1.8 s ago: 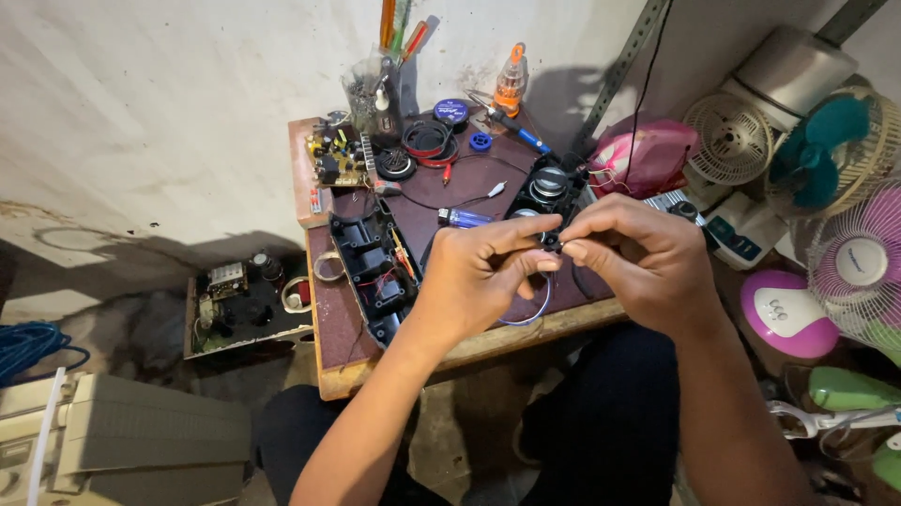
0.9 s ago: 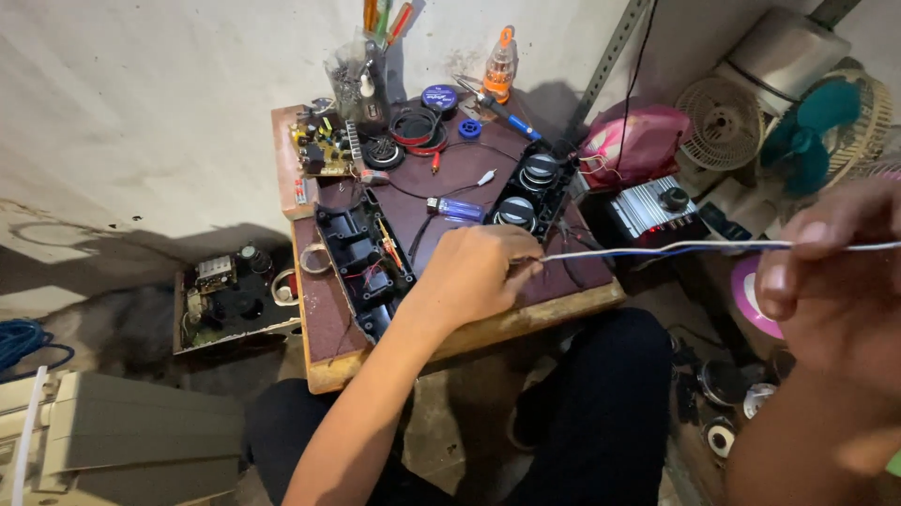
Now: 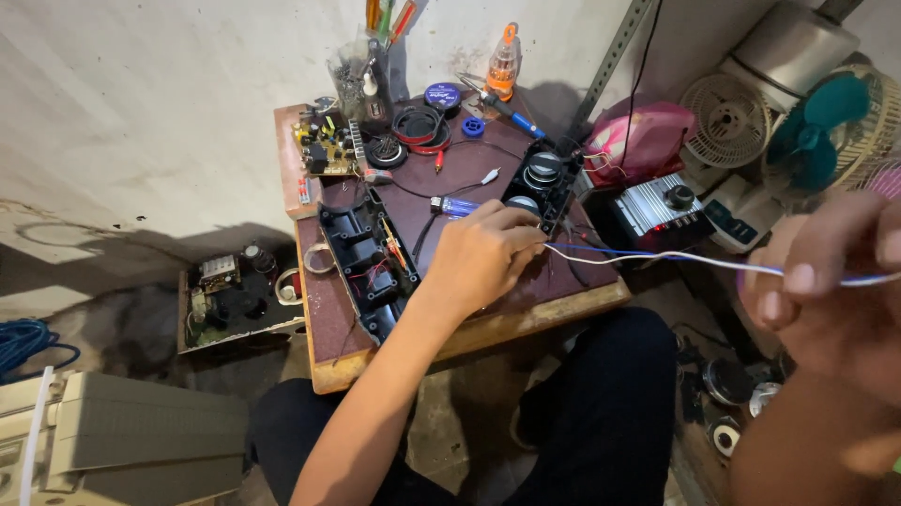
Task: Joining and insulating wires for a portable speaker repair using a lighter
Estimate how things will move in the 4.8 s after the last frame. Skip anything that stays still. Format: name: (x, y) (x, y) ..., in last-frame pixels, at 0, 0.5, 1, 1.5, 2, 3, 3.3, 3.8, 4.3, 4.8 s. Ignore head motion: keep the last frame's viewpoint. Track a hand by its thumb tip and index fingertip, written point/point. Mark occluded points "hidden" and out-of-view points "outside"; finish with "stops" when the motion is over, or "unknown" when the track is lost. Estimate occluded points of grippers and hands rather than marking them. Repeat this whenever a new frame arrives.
blue and white wire: (690, 257) (668, 320) (523, 394) (528, 324) (527, 325) (505, 309) stops
purple lighter: (455, 207) (455, 207) (455, 207) (455, 207) (455, 207) (450, 205) (452, 195) (534, 277) (566, 316) (550, 315)
left hand: (533, 242)/(540, 240) (536, 244)/(544, 242) (546, 322)/(548, 340) (535, 334)/(543, 344) (533, 335)/(542, 349) (508, 331)/(498, 364) (506, 340)/(503, 358) (504, 335)/(503, 352) (508, 333)/(506, 354) (511, 330)/(508, 352)
right hand: outside/(881, 267) (853, 468)/(862, 366) (598, 502)/outside (535, 311)/(533, 306) (521, 299)/(512, 300) (463, 223)/(475, 210) (464, 206)/(476, 202) (546, 291)/(526, 236) (564, 304)/(539, 287) (537, 309)/(531, 290)

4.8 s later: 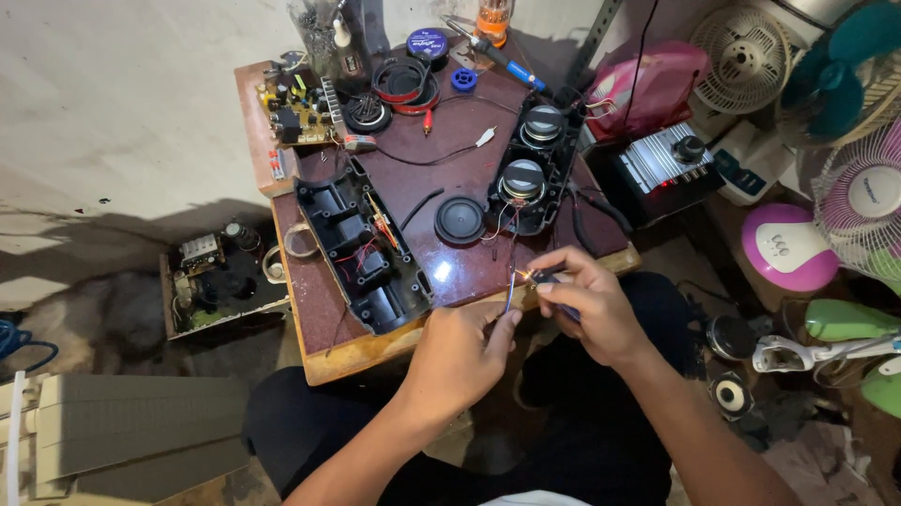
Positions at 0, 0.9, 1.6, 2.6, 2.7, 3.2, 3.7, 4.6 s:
blue and white wire: (511, 292) (511, 291) (511, 293) (512, 297) (514, 299) (512, 289) (522, 293) (563, 336)
purple lighter: (556, 291) (547, 281) (543, 284) (596, 260) (579, 264) (529, 258) (546, 254) (546, 254)
left hand: (515, 312)/(513, 335) (515, 313)/(513, 336) (517, 313)/(517, 329) (515, 323)/(503, 341) (521, 324)/(493, 358) (520, 314)/(513, 348) (521, 312)/(525, 328) (547, 440)/(537, 460)
right hand: (542, 284)/(534, 263) (533, 283)/(530, 263) (533, 286)/(530, 267) (578, 258)/(576, 232) (563, 268)/(562, 243) (540, 264)/(529, 246) (524, 283)/(504, 285) (557, 231)/(546, 234)

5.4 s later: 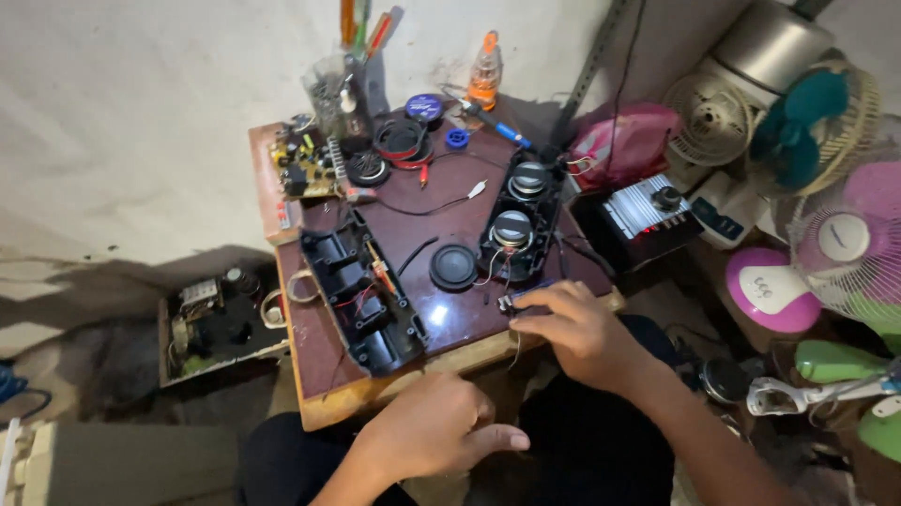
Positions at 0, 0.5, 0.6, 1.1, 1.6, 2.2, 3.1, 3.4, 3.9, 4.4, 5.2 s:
black speaker casing half with circuit boards: (362, 294) (362, 294) (362, 294) (362, 294) (359, 295) (377, 273) (467, 238) (476, 237) (498, 247) (483, 268) (468, 262)
left hand: (526, 442)/(453, 443) (548, 377)/(492, 399) (550, 351)/(496, 373) (392, 345)/(394, 386) (320, 322)/(336, 355) (338, 303)/(352, 304) (395, 240)/(357, 283) (404, 245)/(374, 288) (434, 280)/(447, 266) (483, 325)/(484, 296) (496, 310)/(482, 300)
right hand: (551, 313)/(521, 319) (579, 176)/(577, 161) (582, 166)/(577, 161) (560, 190)/(551, 166) (408, 334)/(403, 306) (426, 320)/(417, 291) (428, 359)/(481, 311) (448, 359)/(494, 312) (537, 338)/(535, 281) (592, 299)/(560, 260) (565, 242)/(546, 237)

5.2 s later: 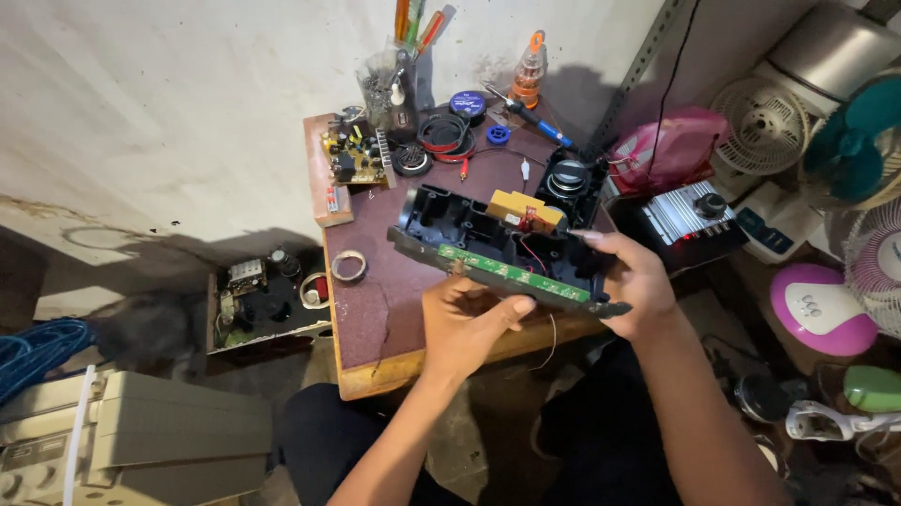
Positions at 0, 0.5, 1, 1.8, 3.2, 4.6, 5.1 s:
black speaker casing half with circuit boards: (504, 253) (497, 251) (502, 250) (506, 239) (492, 254) stops
left hand: (530, 298)/(516, 289) (530, 288)/(513, 287) (542, 291)/(521, 292) (424, 251)/(475, 233) (444, 270)/(480, 246) (421, 258)/(471, 250) (428, 260)/(470, 253)
right hand: (602, 240)/(583, 235) (562, 222)/(555, 239) (570, 226)/(565, 243) (542, 312)/(550, 268) (443, 379)/(506, 314) (515, 326)/(534, 273) (526, 315)/(538, 268)

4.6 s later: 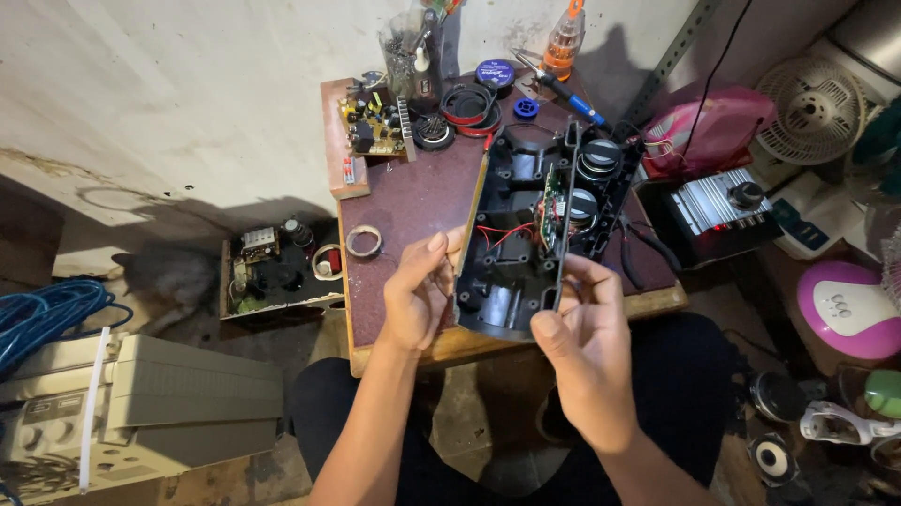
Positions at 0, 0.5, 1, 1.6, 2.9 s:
black speaker casing half with circuit boards: (515, 233) (521, 230) (528, 235) (522, 235) (695, 135)
left hand: (445, 239)/(498, 232) (452, 241)/(496, 235) (456, 258)/(508, 242) (448, 261)/(498, 243) (501, 250)/(501, 214)
right hand: (544, 318)/(564, 260) (556, 306)/(569, 255) (500, 370)/(556, 293) (478, 384)/(546, 303) (828, 205)/(761, 183)

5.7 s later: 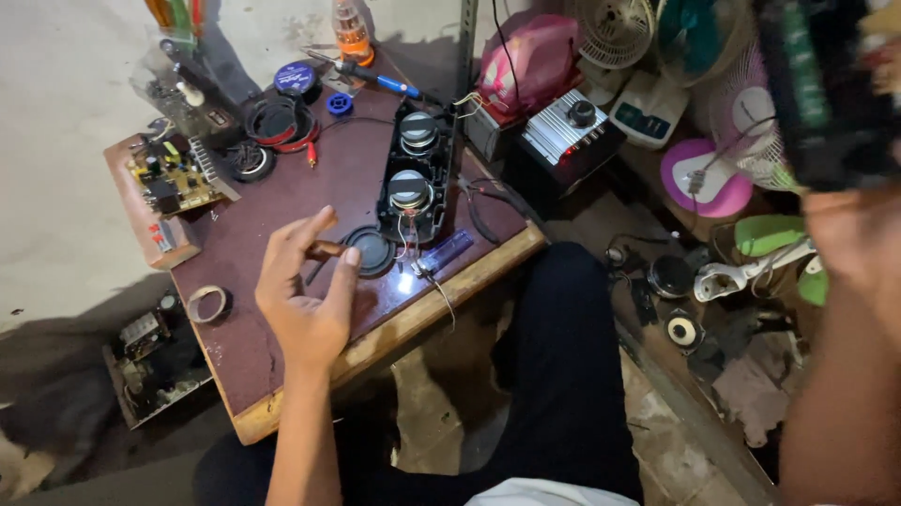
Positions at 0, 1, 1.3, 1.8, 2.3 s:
black speaker casing half with circuit boards: (838, 91) (644, 182) (619, 208) (606, 216) (607, 220)
right hand: outside (640, 214)/(644, 198) (611, 223)/(619, 204) (599, 232)/(615, 233) (592, 231)/(599, 218)

